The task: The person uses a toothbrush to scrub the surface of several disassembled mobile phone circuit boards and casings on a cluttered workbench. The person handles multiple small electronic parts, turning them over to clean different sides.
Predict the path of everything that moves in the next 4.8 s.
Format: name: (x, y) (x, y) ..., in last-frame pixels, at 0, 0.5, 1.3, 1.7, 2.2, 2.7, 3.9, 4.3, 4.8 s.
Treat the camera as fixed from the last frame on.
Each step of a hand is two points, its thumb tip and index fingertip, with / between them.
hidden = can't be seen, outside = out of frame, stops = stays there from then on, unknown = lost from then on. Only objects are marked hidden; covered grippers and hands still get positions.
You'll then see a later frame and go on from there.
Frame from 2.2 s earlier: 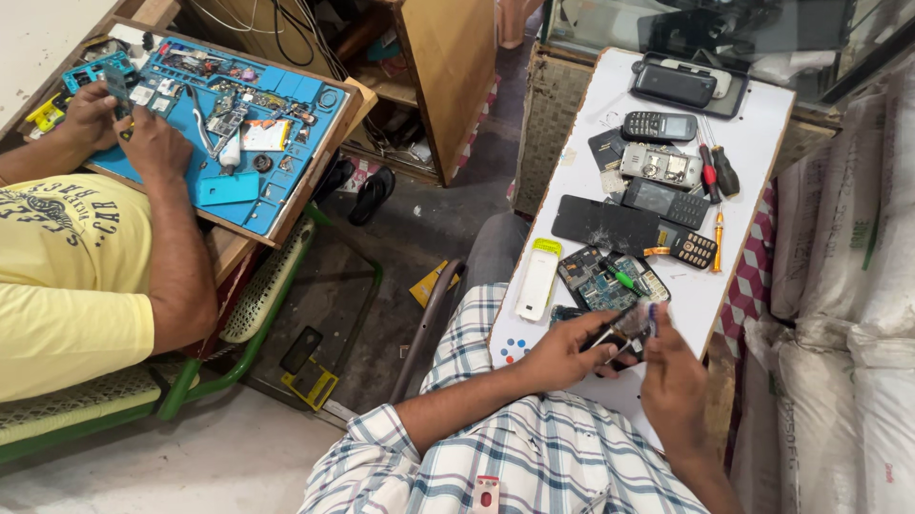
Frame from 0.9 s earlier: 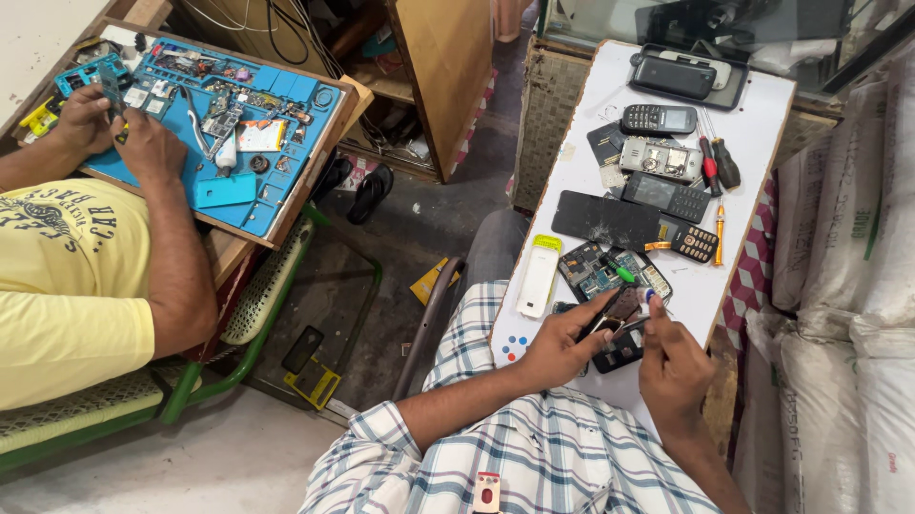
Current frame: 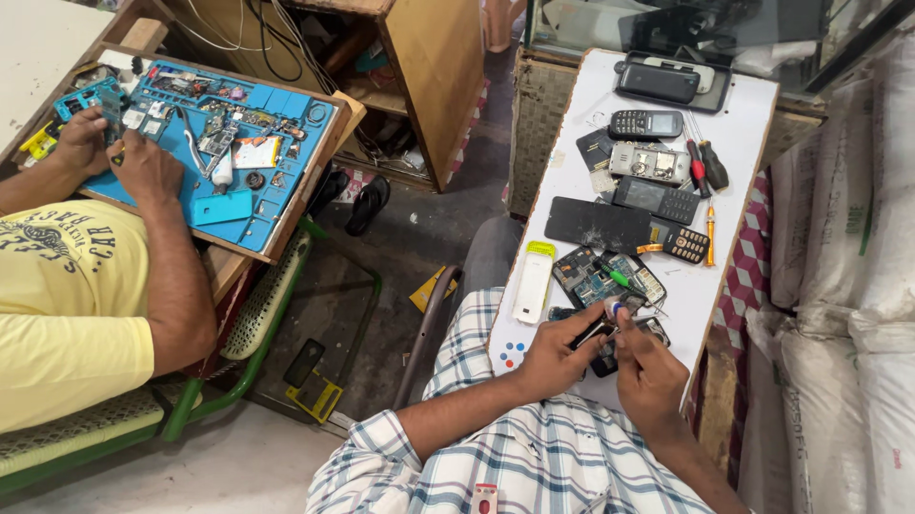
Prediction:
white toothbrush with blue and pink accents: (620, 313) (658, 300) (638, 315) (722, 287) (632, 333) (686, 320) (630, 310) (606, 324) (606, 323)
disassembled phone board with screen and casing: (595, 328) (611, 321) (603, 320) (587, 302) (600, 308) (617, 337) (598, 326) stops
left hand: (604, 339)/(606, 298) (605, 340)/(613, 301) (601, 339)/(605, 304) (585, 317)/(584, 288) (595, 316)/(598, 288) (604, 338)/(611, 314) (596, 324)/(611, 304) (591, 320)/(603, 305) (596, 324)/(610, 302)
right hand: (627, 335)/(628, 318) (647, 330)/(660, 301) (636, 332)/(635, 322) (701, 311)/(716, 282) (604, 343)/(616, 322) (649, 326)/(665, 305) (631, 344)/(620, 316) (623, 350)/(612, 318) (626, 346)/(616, 325)

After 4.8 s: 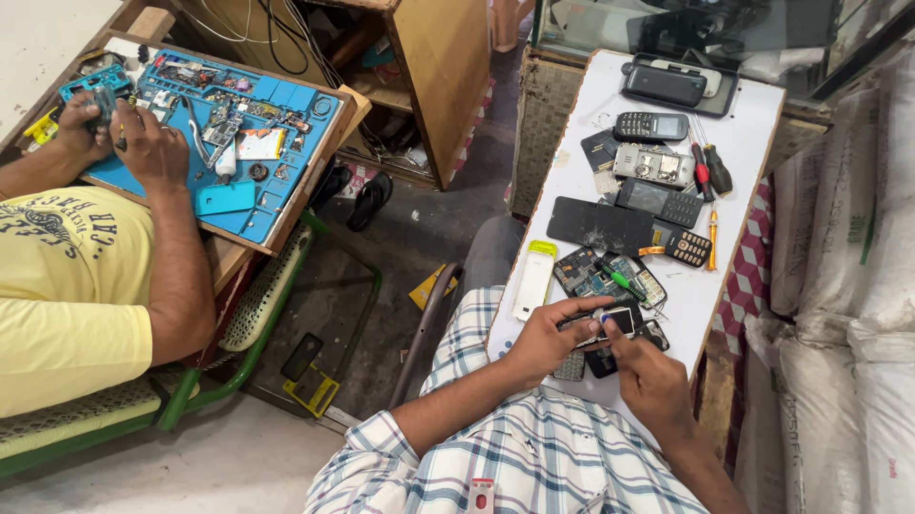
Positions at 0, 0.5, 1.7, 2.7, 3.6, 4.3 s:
white toothbrush with blue and pink accents: (608, 323) (610, 322) (625, 312) (605, 321) (615, 312) (601, 322)

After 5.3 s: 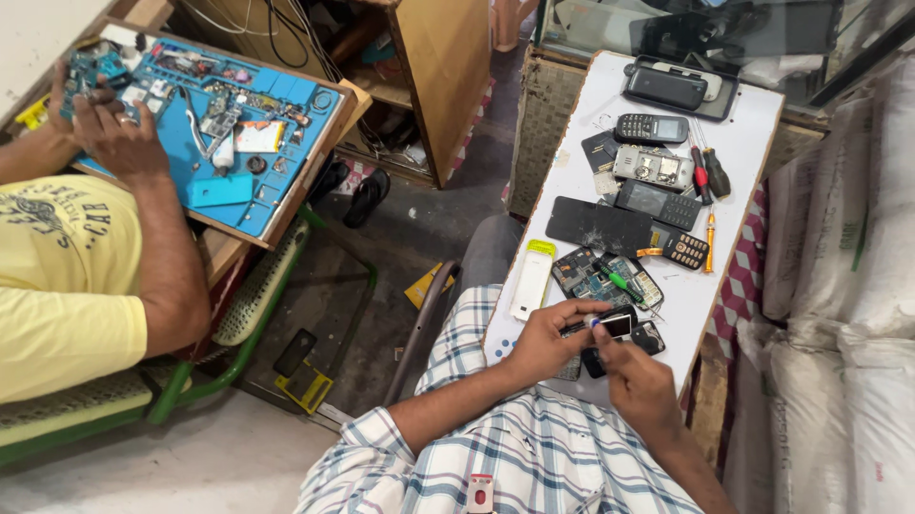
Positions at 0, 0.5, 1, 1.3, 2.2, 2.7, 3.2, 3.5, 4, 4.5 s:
white toothbrush with blue and pink accents: (596, 326) (598, 326) (601, 327) (607, 325) (634, 316) (633, 337) (621, 333) (611, 331) stops
right hand: (617, 352)/(608, 339) (622, 353)/(616, 344) (620, 353)/(614, 340) (624, 355)/(619, 323) (624, 351)/(621, 320) (617, 357)/(625, 320) (621, 355)/(620, 327) (625, 356)/(619, 329) (625, 360)/(617, 340) (628, 361)/(623, 342)

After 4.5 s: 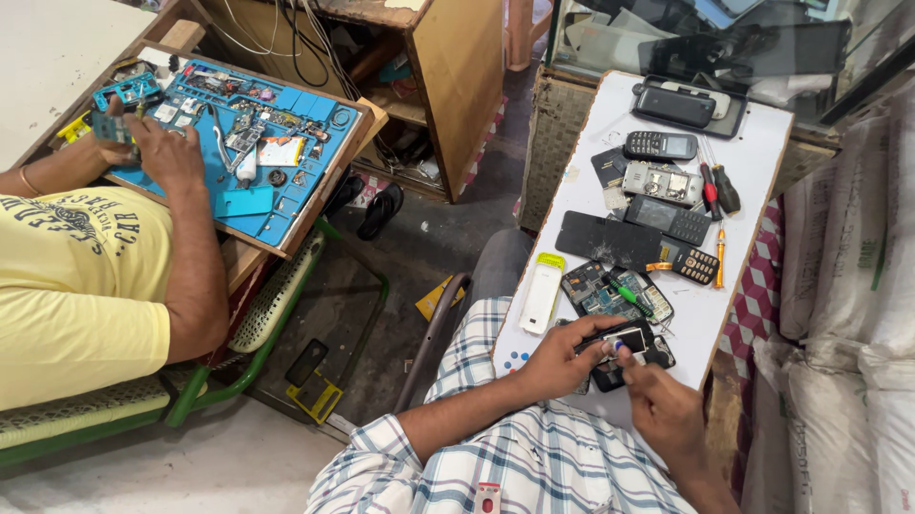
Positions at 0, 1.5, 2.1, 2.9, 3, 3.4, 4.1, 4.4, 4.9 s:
white toothbrush with blue and pink accents: (619, 347) (623, 350) (627, 339) (624, 337) (624, 337) (628, 336) (636, 330) (661, 326) (643, 342)
right hand: (636, 373)/(631, 353) (634, 369)/(628, 349) (631, 368)/(629, 333) (626, 367)/(626, 333) (626, 369)/(626, 333) (630, 365)/(628, 332) (637, 364)/(632, 332) (655, 358)/(651, 337) (640, 367)/(637, 339)

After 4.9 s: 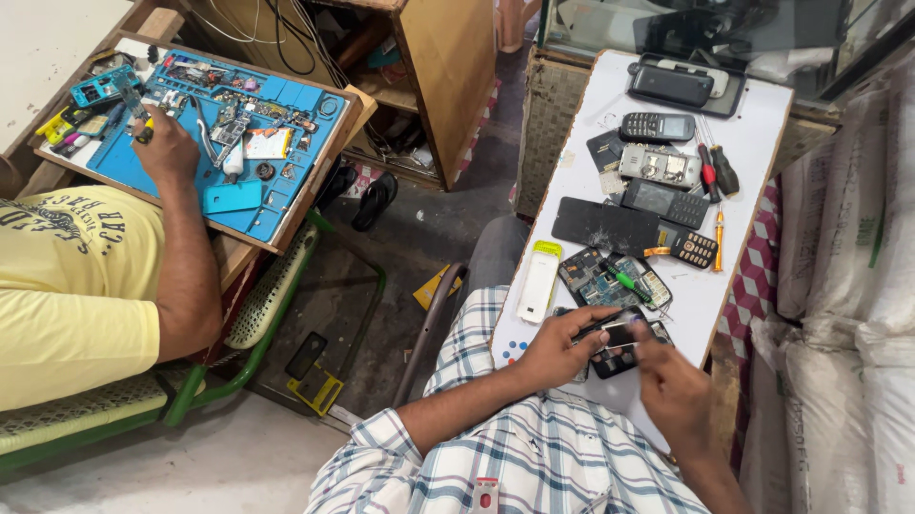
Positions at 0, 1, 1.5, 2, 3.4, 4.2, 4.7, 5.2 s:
white toothbrush with blue and pink accents: (638, 328) (630, 327) (632, 328) (634, 335) (617, 342) (647, 326) (640, 316) (681, 306)
left hand: (606, 337)/(618, 313) (600, 325)/(611, 309) (595, 320)/(606, 304) (594, 320)/(605, 304) (601, 323)/(609, 308) (599, 327)/(608, 311) (603, 337)/(609, 306) (601, 339)/(607, 312)
right hand: (636, 353)/(632, 326) (627, 357)/(626, 349) (623, 359)/(614, 344) (631, 363)/(620, 335) (627, 360)/(620, 341) (636, 351)/(636, 359) (636, 356)/(629, 329) (665, 340)/(667, 319)

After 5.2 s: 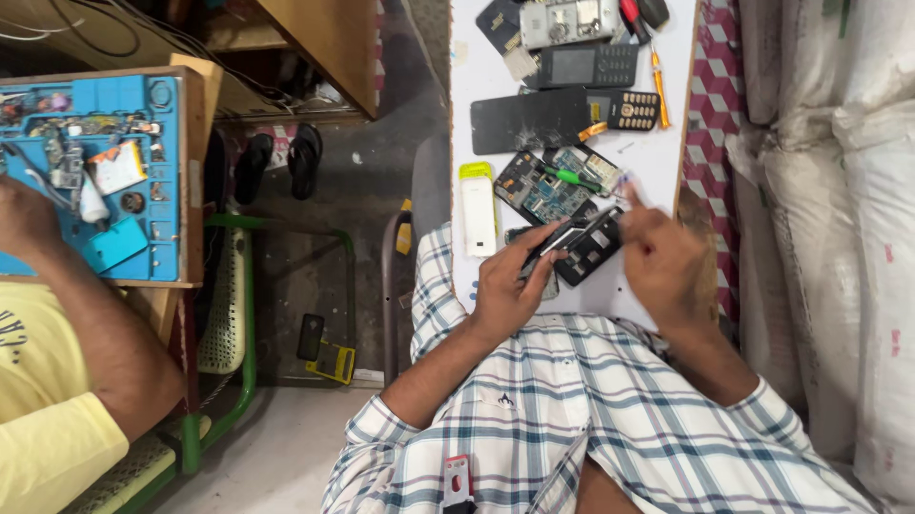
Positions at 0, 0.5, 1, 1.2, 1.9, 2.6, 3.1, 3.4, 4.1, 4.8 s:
white toothbrush with blue and pink accents: (626, 187) (575, 235) (595, 225) (551, 245) (576, 226) (542, 260) (563, 232) (556, 243) (544, 257) (598, 221)
disassembled phone board with screen and casing: (555, 244) (537, 247) (528, 245) (540, 246) (539, 241) (542, 222) (521, 216) (523, 214) (535, 223) (555, 218)
left hand: (551, 252)/(549, 221) (542, 250)/(543, 227) (523, 242)/(529, 223) (538, 244)/(542, 226) (542, 238)/(546, 215) (526, 215)/(550, 190) (504, 210)/(523, 188) (505, 212)/(519, 195) (524, 221)/(534, 200) (548, 222)/(549, 209)
right hand: (620, 229)/(614, 208) (593, 261)/(576, 227) (609, 258)/(588, 224) (583, 269)/(556, 242) (580, 263)/(570, 246) (570, 278)/(540, 256) (584, 262)/(563, 228) (581, 265)/(556, 240) (576, 277)/(551, 253) (600, 253)/(592, 234)

